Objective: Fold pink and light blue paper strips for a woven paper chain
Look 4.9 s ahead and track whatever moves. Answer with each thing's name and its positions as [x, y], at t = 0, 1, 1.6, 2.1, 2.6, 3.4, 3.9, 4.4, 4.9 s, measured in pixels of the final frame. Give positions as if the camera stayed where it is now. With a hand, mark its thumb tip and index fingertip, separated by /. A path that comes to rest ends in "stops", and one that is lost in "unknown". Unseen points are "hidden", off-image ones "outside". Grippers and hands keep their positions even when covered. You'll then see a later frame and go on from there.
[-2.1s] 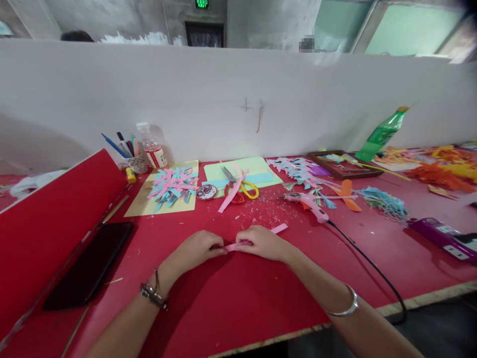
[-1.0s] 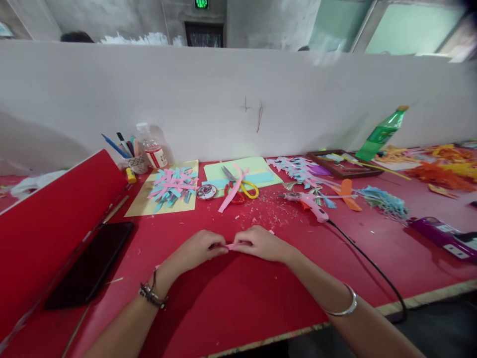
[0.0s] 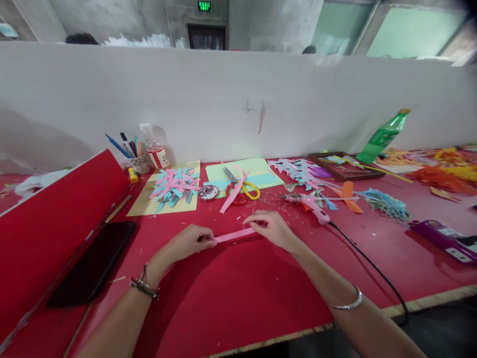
long pink paper strip: [219, 240] [230, 241] [244, 243] [255, 246] [257, 240] [256, 242] stops
left hand: [216, 242]/[211, 248] [224, 245]/[221, 252] [228, 248]/[225, 258] [230, 249]/[226, 263] [229, 249]/[225, 260] [229, 248]/[227, 261] [230, 251]/[227, 258] [221, 235]/[218, 246] [226, 232]/[223, 239]
right hand: [252, 222]/[244, 225] [243, 236]/[246, 242] [241, 244]/[243, 251] [232, 253]/[235, 255] [233, 248]/[237, 250] [233, 250]/[241, 255] [233, 249]/[238, 255] [237, 242]/[240, 249] [233, 240]/[236, 250]

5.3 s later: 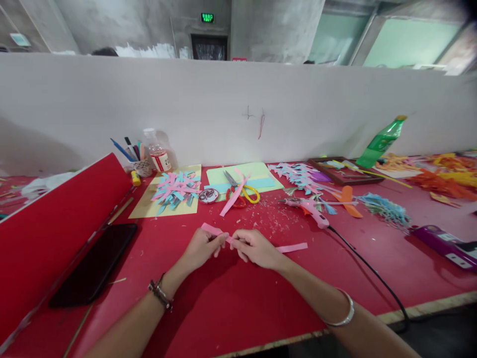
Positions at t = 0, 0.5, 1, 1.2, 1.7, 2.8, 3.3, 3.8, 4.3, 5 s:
long pink paper strip: [253, 248] [245, 249] [238, 247] [235, 245] [234, 248] [251, 256] [246, 263] [243, 264] [243, 263] [239, 266]
left hand: [229, 235]/[222, 252] [227, 236]/[226, 247] [224, 232]/[221, 244] [231, 240]/[229, 253] [222, 231]/[218, 248] [209, 254]/[210, 255] [211, 274]/[217, 266] [223, 274]/[220, 275] [217, 273]/[212, 277] [192, 286]/[214, 277]
right hand: [231, 241]/[235, 251] [233, 242]/[236, 254] [232, 245]/[235, 257] [232, 245]/[233, 258] [232, 248]/[234, 261] [241, 261]/[236, 257] [237, 270]/[238, 272] [230, 272]/[232, 271] [230, 268]/[235, 269] [234, 267]/[242, 266]

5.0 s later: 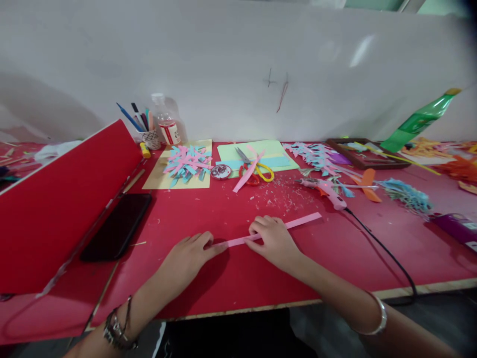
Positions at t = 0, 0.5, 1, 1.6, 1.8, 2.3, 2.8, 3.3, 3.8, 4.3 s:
long pink paper strip: [252, 238] [254, 238] [254, 237] [254, 237] [244, 236] [225, 247] [221, 245] [220, 243] [224, 242] [225, 244]
left hand: [207, 252]/[227, 246] [211, 251]/[220, 246] [206, 250]/[217, 246] [202, 250]/[223, 246] [220, 241]/[230, 232] [270, 243]/[272, 240] [279, 243]/[262, 240] [261, 240]/[255, 238] [261, 240]/[254, 240] [255, 242]/[251, 240]
right hand: [246, 239]/[254, 238] [281, 229]/[285, 231] [297, 224]/[301, 225] [305, 218]/[311, 224] [299, 220]/[303, 227] [283, 240]/[284, 241] [282, 238]/[288, 244] [283, 238]/[288, 244] [278, 241]/[284, 242] [293, 241]/[294, 242]

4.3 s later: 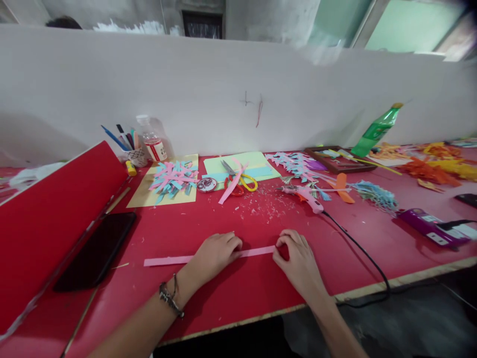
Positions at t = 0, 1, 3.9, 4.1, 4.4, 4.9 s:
long pink paper strip: [212, 258] [198, 265] hidden [199, 236] [206, 236] [193, 240]
left hand: [242, 253]/[238, 251] [218, 261]/[221, 242] unknown
right hand: [278, 249]/[279, 249] [238, 249]/[231, 239] unknown

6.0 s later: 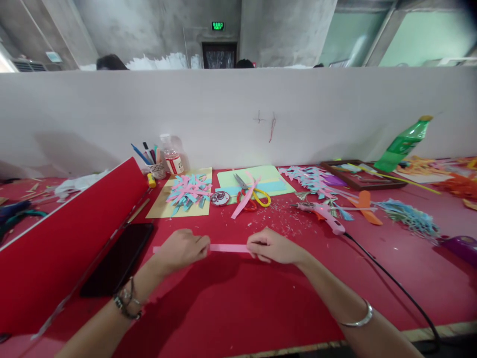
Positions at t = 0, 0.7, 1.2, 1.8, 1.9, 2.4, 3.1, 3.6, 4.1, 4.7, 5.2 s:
long pink paper strip: [216, 248] [222, 255] [218, 262] [204, 248] [215, 253] [216, 238] [269, 283] [254, 286] [257, 295] [243, 297] [248, 297]
left hand: [203, 243]/[199, 250] [228, 255]/[223, 260] [230, 252]/[227, 264] [202, 247]/[196, 257] [215, 250]/[210, 261] [179, 238]/[175, 245] [235, 217]/[234, 225] [239, 225]/[241, 231] [247, 232]/[247, 242] [244, 226]/[242, 241] [245, 228]/[247, 242]
right hand: [249, 248]/[256, 260] [252, 249]/[251, 255] [251, 250]/[250, 254] [250, 237]/[244, 225] [235, 253]/[230, 238] [253, 234]/[259, 245] [244, 233]/[243, 230] [241, 236]/[244, 239] [248, 227]/[249, 235] [244, 230]/[245, 240] [247, 228]/[249, 237]

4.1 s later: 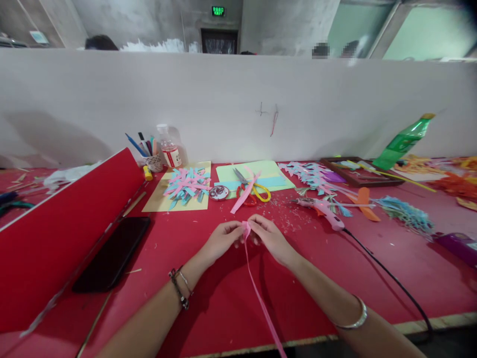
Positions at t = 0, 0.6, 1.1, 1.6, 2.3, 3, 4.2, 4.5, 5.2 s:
long pink paper strip: [256, 290] [243, 291] [247, 292] [246, 290] [246, 284] [246, 281] [248, 277] [244, 276] [242, 274]

